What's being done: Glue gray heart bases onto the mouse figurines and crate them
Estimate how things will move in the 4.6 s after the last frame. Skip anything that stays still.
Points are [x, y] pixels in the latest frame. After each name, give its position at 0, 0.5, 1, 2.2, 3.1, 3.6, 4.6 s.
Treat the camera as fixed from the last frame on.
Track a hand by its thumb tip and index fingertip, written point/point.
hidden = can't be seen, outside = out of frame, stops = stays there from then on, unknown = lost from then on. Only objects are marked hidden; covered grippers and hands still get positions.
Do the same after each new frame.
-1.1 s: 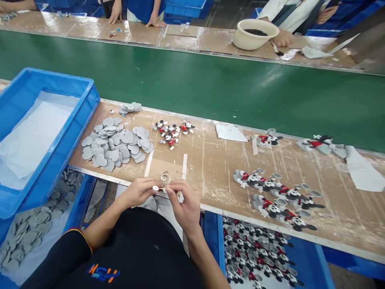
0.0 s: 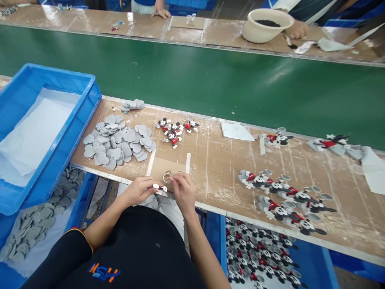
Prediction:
mouse figurine with red shorts: [160, 188] [160, 188] [161, 187] [161, 188] [162, 189] [162, 189] [160, 176]
thin glue applicator stick: [171, 177] [172, 176] [176, 182] [172, 190] [172, 191] [172, 190] hidden
left hand: [158, 189]/[164, 188] [158, 189]/[164, 188] [160, 188]/[164, 188] [159, 190]/[165, 189] [160, 190]/[165, 190] [160, 190]/[166, 190] [159, 176]/[163, 175]
right hand: [172, 178]/[170, 180] [176, 177]/[174, 179] [184, 179]/[182, 182] [177, 190]/[177, 195] [176, 190]/[176, 195] [176, 190]/[175, 194] [163, 201]/[161, 188]

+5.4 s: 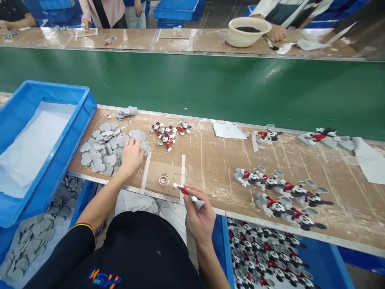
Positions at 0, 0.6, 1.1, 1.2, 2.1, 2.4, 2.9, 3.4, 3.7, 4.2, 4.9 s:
mouse figurine with red shorts: [186, 192] [187, 190] [190, 191] [192, 190] [185, 190] [183, 188] [183, 188] [183, 189] [183, 188] [176, 190] [171, 189]
gray heart base: hidden hidden hidden [138, 159] [139, 170] [139, 172] [136, 172] [130, 169] [130, 171] [157, 185] [159, 184]
left hand: [145, 150]/[144, 146] [144, 151]/[143, 146] [143, 159]/[145, 157] [140, 160]/[138, 160] [135, 169]/[141, 158] [137, 177]/[143, 162] [138, 176]/[142, 166] [131, 174]/[137, 164] [134, 176]/[138, 163] [162, 191]/[166, 178] [162, 190]/[166, 177]
right hand: [185, 196]/[185, 190] [187, 194]/[187, 190] [190, 193]/[190, 190] [192, 193]/[191, 190] [191, 189]/[186, 186] [187, 188]/[183, 185] [187, 188]/[183, 185] [188, 189]/[184, 185] [188, 188]/[183, 185] [179, 191]/[177, 186] [169, 191]/[169, 185]

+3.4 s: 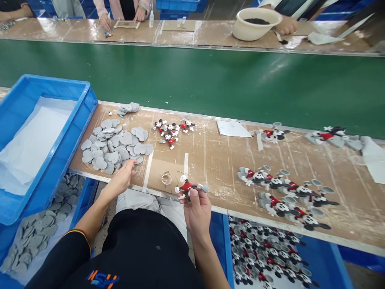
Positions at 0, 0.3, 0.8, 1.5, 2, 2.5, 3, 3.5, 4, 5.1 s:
mouse figurine with red shorts: [187, 188] [187, 187] [180, 189] [175, 188] [175, 186] [176, 184] [174, 184] [173, 186] [171, 191] [168, 192]
gray heart base: [132, 167] [133, 170] [160, 184] [162, 183] [163, 183] [163, 182] [162, 180] [162, 189] [161, 200] [159, 203]
left hand: [134, 173]/[139, 162] [137, 174]/[140, 161] [166, 191]/[169, 177] [166, 190]/[170, 176] [167, 186]/[169, 176] [167, 184]/[170, 175] [167, 182]/[169, 173] [164, 198]/[167, 179] [164, 201]/[163, 192] [164, 203]/[158, 196]
right hand: [193, 188]/[188, 185] [192, 187]/[187, 184] [183, 190]/[180, 185] [173, 190]/[173, 184] [168, 189]/[171, 180] [169, 187]/[172, 177] [167, 185]/[175, 168] [167, 189]/[171, 170] [168, 196]/[174, 169] [166, 197]/[170, 204]

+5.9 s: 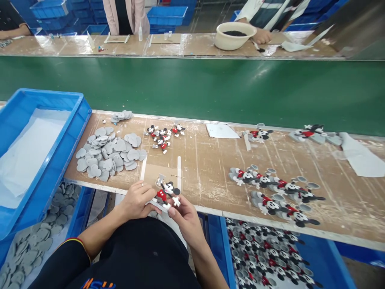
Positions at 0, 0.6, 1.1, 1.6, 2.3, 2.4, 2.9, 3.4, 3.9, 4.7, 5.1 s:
mouse figurine with red shorts: [164, 193] [158, 193] [159, 188] [161, 186] [159, 183] stops
gray heart base: [158, 205] [153, 207] [154, 201] [156, 200] [155, 196] stops
left hand: [164, 211]/[153, 201] [158, 211]/[151, 202] [156, 202]/[151, 200] [159, 202]/[152, 199] [156, 198]/[150, 197] [156, 198]/[150, 197] [158, 198]/[153, 197] stops
right hand: [168, 206]/[166, 203] [162, 214]/[160, 201] [156, 209]/[156, 191] [161, 204]/[157, 195] [159, 201]/[158, 190] [160, 201]/[158, 190] [160, 201]/[160, 189] stops

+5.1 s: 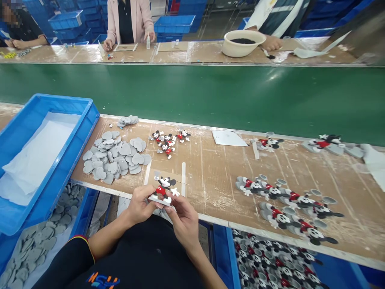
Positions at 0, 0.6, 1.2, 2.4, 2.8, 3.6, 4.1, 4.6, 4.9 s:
mouse figurine with red shorts: [163, 189] [176, 202] [186, 206] [350, 233] [338, 237] stops
gray heart base: [159, 201] [170, 215] [178, 217] [343, 238] [321, 230] stops
mouse figurine with red shorts: [167, 149] [167, 149] [167, 149] [167, 149] [167, 149] [167, 150] [171, 159] [153, 181] [146, 180]
left hand: [165, 202]/[159, 202] [177, 218]/[163, 210] [185, 220]/[178, 206] [146, 160]/[142, 149] [143, 161]/[141, 151] [143, 166]/[143, 154] [142, 169]/[143, 159] [152, 182]/[156, 178] [149, 182]/[149, 179]
right hand: [166, 206]/[166, 195] [201, 206]/[188, 191] [196, 207]/[193, 197] [362, 241]/[367, 234] [282, 203]/[277, 197] [167, 163]/[165, 158] [174, 167]/[172, 166] [165, 187]/[161, 181] [170, 187]/[169, 184]

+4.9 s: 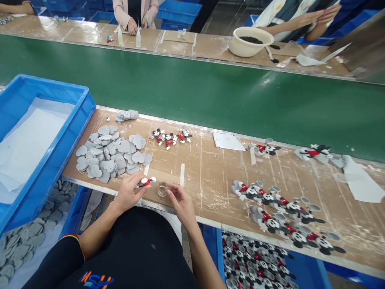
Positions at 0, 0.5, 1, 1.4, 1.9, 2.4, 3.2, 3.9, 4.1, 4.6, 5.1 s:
mouse figurine with red shorts: [146, 182] [149, 185] [155, 199] [165, 206] [172, 208] [170, 209] [165, 201] [155, 194] [155, 195] [163, 200] [165, 204]
thin glue applicator stick: [164, 186] [166, 187] [170, 188] [175, 197] [178, 204] [175, 207] [177, 195] [165, 190] [165, 190] [176, 197] [169, 201]
left hand: [149, 185]/[149, 181] [151, 188]/[153, 183] [157, 203]/[160, 201] [166, 206]/[165, 209] [173, 211]/[170, 211] [171, 211]/[167, 212] [164, 203]/[169, 202] [154, 195]/[160, 195] [154, 196]/[160, 196] [162, 201]/[167, 201] [163, 206]/[169, 203]
right hand: [169, 189]/[168, 185] [168, 188]/[166, 190] [178, 185]/[175, 188] [185, 195]/[182, 195] [183, 205]/[183, 206] [179, 205]/[177, 207] [184, 197]/[183, 198] [168, 191]/[165, 192] [169, 190]/[167, 192] [186, 196]/[184, 196] [174, 201]/[174, 201]

